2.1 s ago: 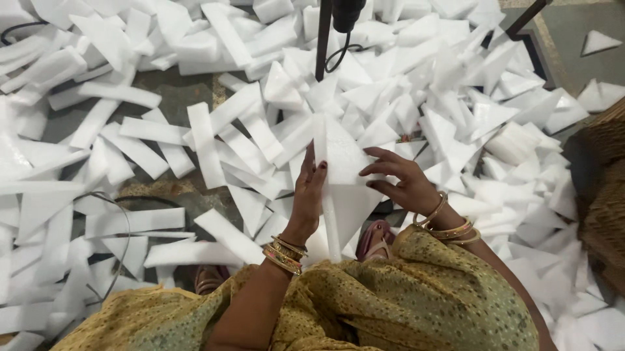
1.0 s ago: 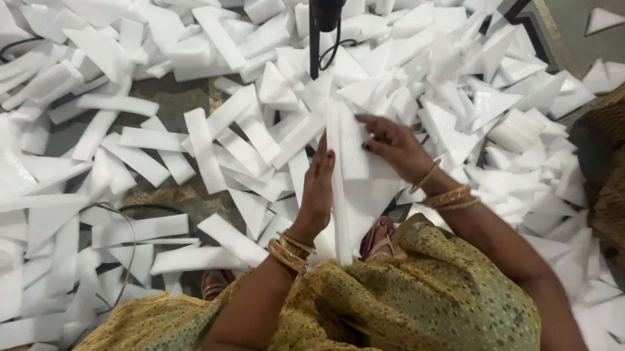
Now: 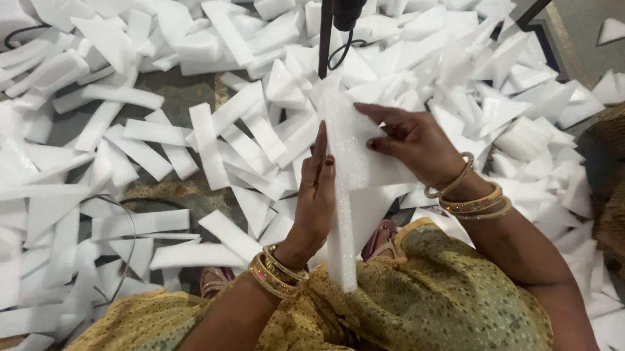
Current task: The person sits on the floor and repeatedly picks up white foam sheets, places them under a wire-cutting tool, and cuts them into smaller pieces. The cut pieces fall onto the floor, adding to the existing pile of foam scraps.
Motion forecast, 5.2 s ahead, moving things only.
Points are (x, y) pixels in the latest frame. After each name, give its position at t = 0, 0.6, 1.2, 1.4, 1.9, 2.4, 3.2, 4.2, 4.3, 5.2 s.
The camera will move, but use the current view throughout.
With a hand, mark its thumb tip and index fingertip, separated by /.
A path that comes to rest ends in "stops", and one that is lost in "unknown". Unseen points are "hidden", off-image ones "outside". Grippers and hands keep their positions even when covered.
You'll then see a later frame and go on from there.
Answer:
white foam strip with attached triangle: (345, 203) (296, 200) hidden hidden hidden hidden hidden hidden hidden hidden
white foam triangle: (371, 156) (313, 159) hidden hidden hidden hidden hidden hidden hidden hidden
white foam strip: hidden hidden hidden hidden (266, 163) (283, 171) (333, 222) (335, 211) (337, 214) (338, 130)
white foam triangle: hidden hidden hidden hidden (395, 172) (395, 172) (395, 157) (357, 186) (356, 187) (360, 92)
white foam strip: (301, 139) (301, 139) (301, 139) (306, 116) (318, 117) stops
left hand: (331, 159)/(326, 124) (273, 167)/(272, 146) (225, 152)/(224, 147) (290, 155)/(271, 135) (285, 184)/(289, 164) (250, 152)/(252, 146) (322, 169)/(321, 162) (323, 159)/(334, 144) (323, 159)/(333, 144) (329, 62)/(325, 42)
right hand: (370, 145)/(358, 106) (379, 130)/(371, 113) (405, 175)/(412, 154) (406, 180)/(412, 156) (412, 178)/(411, 159) (400, 168)/(415, 159) (425, 170)/(421, 148) (363, 186)/(360, 162) (363, 187)/(358, 164) (364, 83)/(357, 58)

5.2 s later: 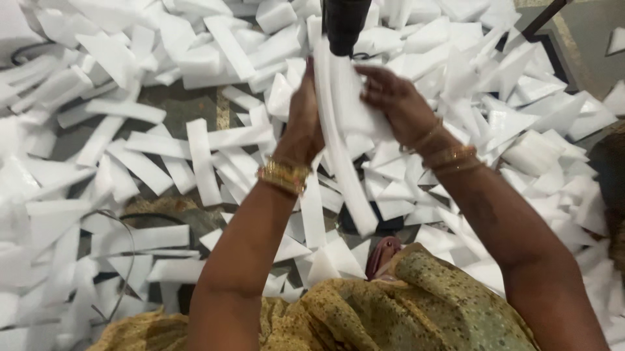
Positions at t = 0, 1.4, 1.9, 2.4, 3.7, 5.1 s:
white foam strip: (337, 146) (301, 199) (291, 199) (311, 200) (339, 171) (286, 180)
white foam triangle: (359, 109) (325, 219) (316, 215) (333, 222) (368, 199) (309, 198)
white foam triangle: hidden (394, 180) (394, 180) (405, 159) (366, 137) (308, 141)
left hand: (326, 80)/(323, 58) (295, 179)/(306, 179) (287, 179)/(289, 170) (307, 180)/(306, 163) (332, 136)/(333, 112) (255, 156)/(249, 135)
right hand: (363, 99)/(355, 74) (338, 229)/(334, 225) (405, 185)/(397, 168) (422, 157)/(416, 143) (371, 125)/(362, 98) (365, 133)/(357, 114)

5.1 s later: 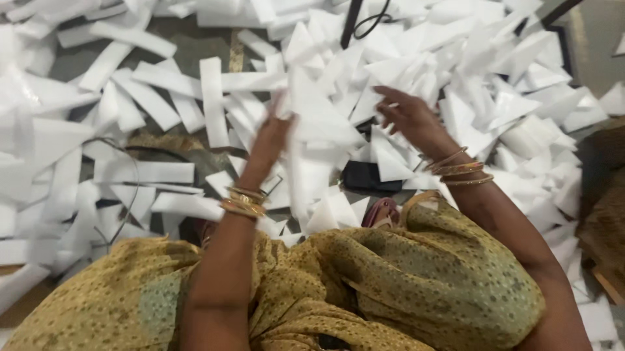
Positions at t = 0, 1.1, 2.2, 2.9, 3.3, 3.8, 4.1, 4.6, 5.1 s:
white foam strip: hidden (316, 116) (357, 167) (323, 164) (326, 174) (340, 178) (344, 174) (368, 120) (348, 171)
white foam triangle: (391, 161) (391, 161) (387, 147) (370, 173) (367, 154) (369, 155) (372, 151) (402, 96) (385, 145)
left hand: (271, 121)/(266, 101) (300, 146)/(295, 124) (357, 163)/(351, 130) (313, 139)/(309, 117) (326, 147)/(324, 115) (342, 149)/(336, 115) (342, 137)/(341, 108) (361, 73)/(371, 57) (343, 134)/(348, 104)
right hand: (383, 114)/(377, 96) (396, 200)/(404, 187) (406, 156)/(403, 141) (387, 161)/(374, 150) (378, 152)/(374, 124) (378, 149)/(373, 119) (381, 141)/(374, 112) (405, 78)/(400, 52) (385, 134)/(378, 105)

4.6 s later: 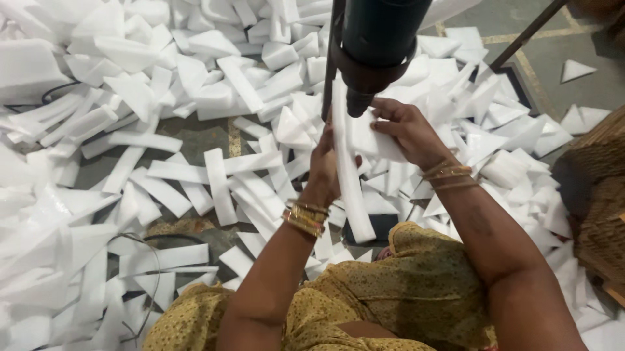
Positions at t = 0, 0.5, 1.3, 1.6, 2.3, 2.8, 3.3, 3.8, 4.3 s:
white foam strip: (348, 166) (340, 216) (298, 208) (283, 222) (298, 224) (318, 216) (325, 221) (330, 223) (343, 189)
white foam triangle: (373, 138) (369, 185) (332, 213) (319, 230) (328, 235) (346, 233) (348, 241) (355, 244) (372, 223)
white foam triangle: hidden hidden hidden (392, 170) (389, 160) (366, 169) (349, 191) (353, 187) (371, 147)
left hand: (333, 129)/(339, 112) (329, 182)/(328, 156) (285, 183)/(288, 177) (270, 197)/(280, 193) (287, 197)/(286, 186) (307, 184)/(308, 167) (319, 185)/(313, 161) (319, 181)/(317, 158) (343, 139)/(338, 107)
right hand: (372, 125)/(363, 104) (365, 177)/(354, 153) (369, 179)/(362, 171) (402, 161)/(401, 161) (390, 158)/(392, 160) (386, 166)/(372, 145) (363, 185)/(349, 163) (365, 182)/(350, 158) (386, 133)/(371, 108)

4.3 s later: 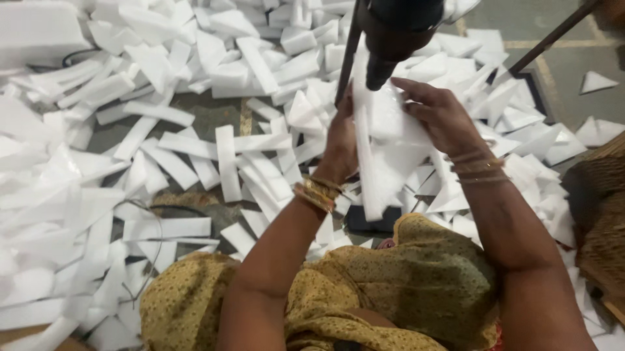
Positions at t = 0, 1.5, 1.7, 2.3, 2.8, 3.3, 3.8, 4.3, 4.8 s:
white foam strip: (364, 146) outside outside outside outside hidden hidden hidden hidden
white foam triangle: (393, 168) outside outside outside outside hidden hidden hidden hidden
white foam triangle: (391, 119) outside outside outside outside hidden hidden hidden hidden
white foam strip: (321, 183) (321, 183) (321, 183) (317, 188) (339, 179) (369, 146) (353, 177) (362, 180) (369, 183)
white foam triangle: hidden hidden hidden hidden hidden (417, 145) (376, 171) (394, 148) (393, 155)
left hand: (364, 110)/(361, 82) (192, 160)/(184, 153) (297, 170)/(289, 167) (330, 220)/(310, 205) (350, 205)/(341, 196) (355, 185)/(354, 155) (348, 153)/(343, 153) (362, 162)/(353, 134) (369, 163)/(358, 130)
right hand: (405, 109)/(393, 85) (405, 157)/(402, 143) (422, 167)/(425, 152) (424, 156)/(429, 143) (434, 151)/(440, 138) (425, 141)/(424, 129) (382, 165)/(374, 144) (403, 145)/(393, 117) (399, 150)/(388, 123)

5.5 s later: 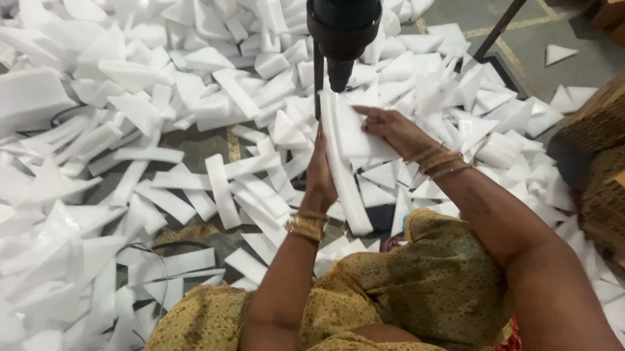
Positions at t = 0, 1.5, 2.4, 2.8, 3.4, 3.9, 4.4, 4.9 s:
white foam strip: (340, 166) (321, 162) (313, 182) (321, 185) (311, 206) (316, 206) (320, 176) (326, 147)
white foam triangle: (361, 137) (337, 166) (326, 205) (344, 203) (352, 221) (358, 215) (357, 191) (364, 159)
white foam triangle: hidden hidden (373, 194) (425, 168) (360, 176) (354, 172) (353, 147) (358, 111)
left hand: (321, 133)/(331, 117) (283, 165)/(289, 155) (286, 181)/(283, 173) (305, 171)/(303, 158) (316, 171)/(313, 149) (324, 175)/(316, 151) (320, 146)/(315, 124) (318, 103)/(319, 81)
right hand: (364, 128)/(351, 109) (355, 169)/(343, 156) (387, 226)/(390, 204) (429, 175)/(437, 150) (370, 174)/(359, 173) (364, 173)/(349, 148) (364, 145)/(351, 125) (371, 104)/(356, 80)

